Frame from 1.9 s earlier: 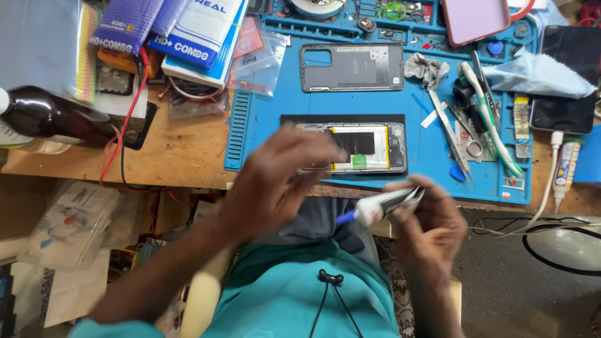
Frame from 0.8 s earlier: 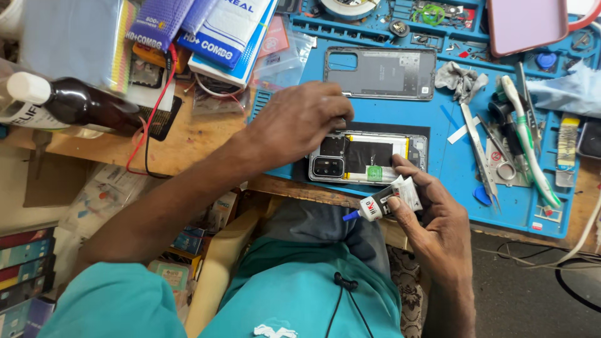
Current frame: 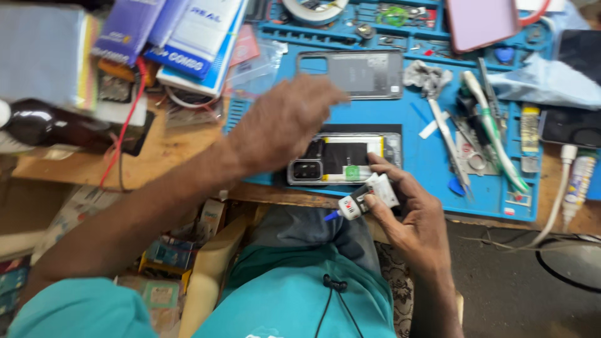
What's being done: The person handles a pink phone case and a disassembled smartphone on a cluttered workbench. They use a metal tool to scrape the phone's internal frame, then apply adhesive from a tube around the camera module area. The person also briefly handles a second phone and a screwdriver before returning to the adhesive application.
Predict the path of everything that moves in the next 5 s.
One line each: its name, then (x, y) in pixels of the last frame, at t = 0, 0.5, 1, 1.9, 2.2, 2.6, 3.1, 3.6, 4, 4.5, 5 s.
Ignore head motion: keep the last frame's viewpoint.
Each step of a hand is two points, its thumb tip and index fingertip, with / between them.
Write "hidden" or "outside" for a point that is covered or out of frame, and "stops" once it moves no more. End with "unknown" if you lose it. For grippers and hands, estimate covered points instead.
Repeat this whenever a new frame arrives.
white and black adhesive tube: (367, 197) (365, 196) (364, 197) (495, 206) (487, 209) (408, 232) (226, 115) (249, 118) (243, 121) stops
small blue tube cap: (332, 216) (327, 215) (326, 212) (458, 190) (451, 191) (359, 226) hidden hidden hidden hidden hidden
opened smartphone with exposed battery: (344, 159) (342, 166) (341, 165) (353, 154) (361, 161) (346, 155) stops
black and silver precision screwdriver: (475, 122) (475, 122) (475, 122) (475, 122) (475, 122) (475, 122) (475, 122) (475, 122) (475, 122) (481, 125) (502, 164)
green and white toothbrush: (492, 131) (492, 131) (492, 131) (492, 131) (492, 131) (492, 131) (497, 130) (523, 114) stops
left hand: (336, 111)/(341, 99) (374, 148)/(395, 130) (379, 148)/(389, 137) (365, 201)/(384, 204) (324, 180)/(349, 139) (346, 247)/(365, 199) (229, 129)/(221, 103) (253, 158)/(237, 125) (243, 168)/(226, 142) (200, 181)/(198, 157) (213, 167)/(209, 142)
right hand: (367, 198)/(371, 167) (362, 198)/(370, 167) (360, 196)/(369, 166) (507, 221)/(514, 205) (497, 222)/(506, 210) (414, 239)/(430, 223) (496, 158)/(507, 140) (440, 183)/(446, 158) (481, 166)/(493, 144) (478, 147)/(492, 138) (521, 186)/(523, 166)

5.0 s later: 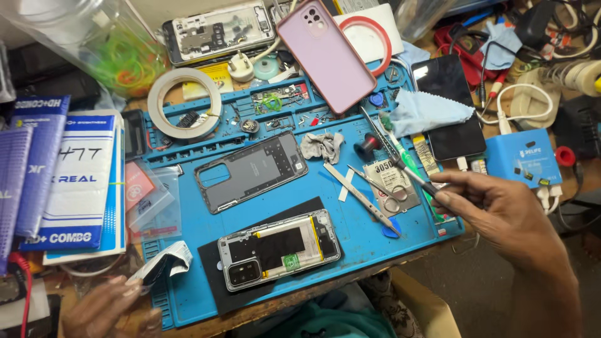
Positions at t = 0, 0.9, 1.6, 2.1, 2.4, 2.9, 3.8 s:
black and silver precision screwdriver: (420, 180) (436, 210) (425, 106) (354, 107) (356, 109) (406, 85) (395, 99)
left hand: (157, 297)/(142, 275) (339, 91)/(372, 65) (173, 333)/(168, 324) outside/(180, 331) outside outside/(181, 337) outside/(184, 328)
right hand: (441, 197)/(436, 175) (407, 214)/(427, 199) (400, 114)/(404, 102) (362, 117)/(360, 123) (362, 117)/(365, 125) (402, 78)/(390, 91) (370, 105)/(379, 95)

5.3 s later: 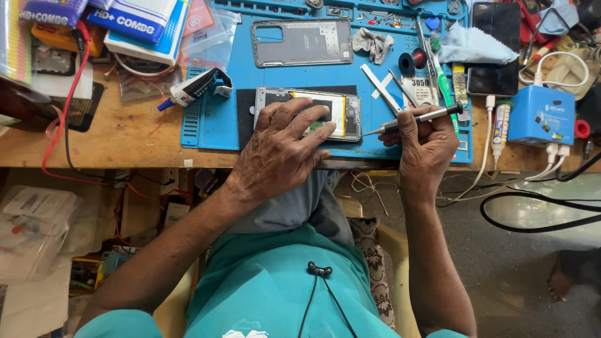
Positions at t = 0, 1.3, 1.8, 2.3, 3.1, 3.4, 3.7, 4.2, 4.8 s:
white and black adhesive tube: (200, 86) (200, 86) (200, 86) (200, 86) (200, 86) (200, 86) (200, 86) (189, 55) (297, 192)
black and silver precision screwdriver: (416, 119) (390, 97) (387, 100) (388, 104) (421, 89) (409, 73) (403, 89) stops
left hand: (326, 156)/(329, 126) (334, 129)/(356, 104) (333, 131)/(355, 107) (333, 130)/(355, 106) (333, 143)/(358, 111) (342, 167)/(364, 130) (266, 139)/(272, 85) (187, 89)/(187, 59) (268, 203)/(265, 186)
right hand: (403, 114)/(407, 115) (363, 107)/(421, 53) (372, 105)/(396, 67) (372, 110)/(394, 71) (417, 89)/(456, 38) (405, 101)/(416, 68) (383, 142)/(389, 113) (366, 143)/(375, 122) (306, 206)/(314, 198)

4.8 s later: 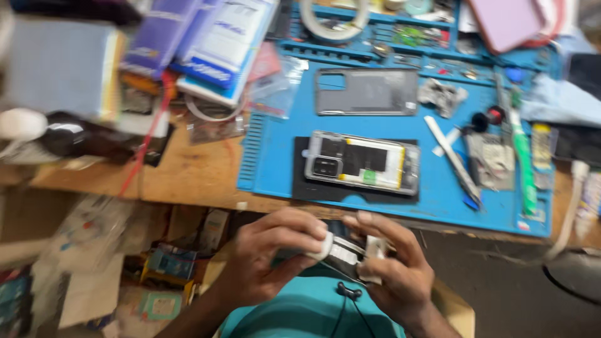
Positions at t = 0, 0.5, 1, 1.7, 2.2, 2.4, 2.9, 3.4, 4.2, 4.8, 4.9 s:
white and black adhesive tube: (346, 253) (372, 242) (377, 250) (361, 227) (371, 125) (366, 124) (363, 126) (364, 127) (372, 129) stops
left hand: (314, 260)/(314, 245) (356, 297)/(360, 295) (325, 264)/(328, 251) (297, 212)/(286, 217) (319, 187)/(304, 94) (321, 187)/(307, 92) (322, 190)/(309, 94) (323, 189)/(313, 92) (319, 188)/(315, 95) stops
right hand: (351, 263)/(362, 258) (375, 244)/(387, 205) (394, 260)/(387, 236) (385, 230)/(387, 207) (375, 130)/(381, 112) (370, 127)/(375, 111) (366, 128)/(371, 114) (368, 128)/(373, 116) (376, 130)/(380, 118) (379, 131)/(384, 121) (380, 131)/(385, 121)

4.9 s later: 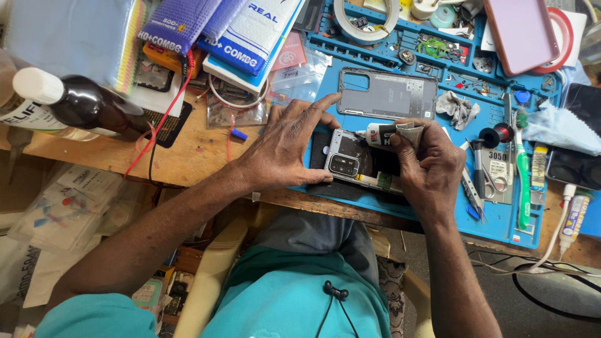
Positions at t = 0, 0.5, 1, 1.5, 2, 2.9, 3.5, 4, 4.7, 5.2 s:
white and black adhesive tube: (393, 135) (396, 137) (400, 138) (404, 140) (419, 145) (450, 158) (466, 167) (450, 194) (443, 223) (446, 211)
left hand: (327, 187)/(338, 95) (326, 184)/(337, 96) (323, 183)/(337, 99) (322, 182)/(336, 101) (322, 182)/(336, 104) (320, 181)/(331, 107) (318, 182)/(331, 109) (322, 186)/(336, 122) (326, 183)/(339, 122) (333, 181)/(343, 111)
right hand: (395, 136)/(401, 127) (397, 137)/(403, 128) (402, 138)/(407, 131) (406, 140)/(411, 132) (419, 146)/(425, 137) (450, 158)/(458, 150) (464, 170)/(472, 161) (456, 203)/(460, 192) (457, 236)/(452, 225) (441, 218)/(454, 208)

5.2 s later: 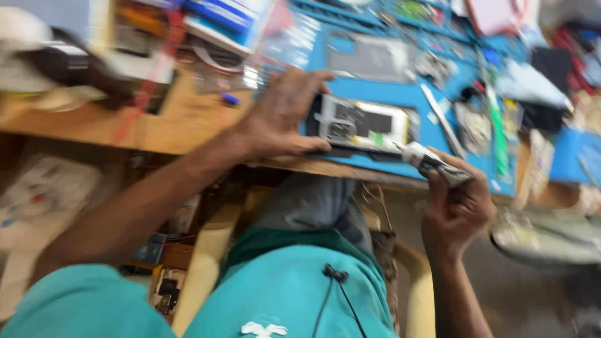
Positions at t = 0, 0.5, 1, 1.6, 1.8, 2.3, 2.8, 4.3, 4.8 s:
white and black adhesive tube: (434, 163) (367, 109) (362, 108) (352, 118) (352, 123) (351, 133) (353, 147) (360, 154) (365, 152)
left hand: (324, 148)/(330, 75) (325, 149)/(332, 69) (327, 148)/(332, 70) (326, 145)/(332, 71) (327, 146)/(333, 70) (328, 145)/(335, 72) (320, 126)/(332, 77) (343, 128)/(344, 74) (336, 128)/(341, 76)
right hand: (429, 170)/(441, 159) (365, 114)/(372, 101) (361, 113)/(367, 101) (359, 126)/(361, 110) (359, 131)/(360, 115) (359, 142)/(360, 126) (359, 155)/(361, 139) (364, 160)/(368, 145) (366, 154)/(373, 143)

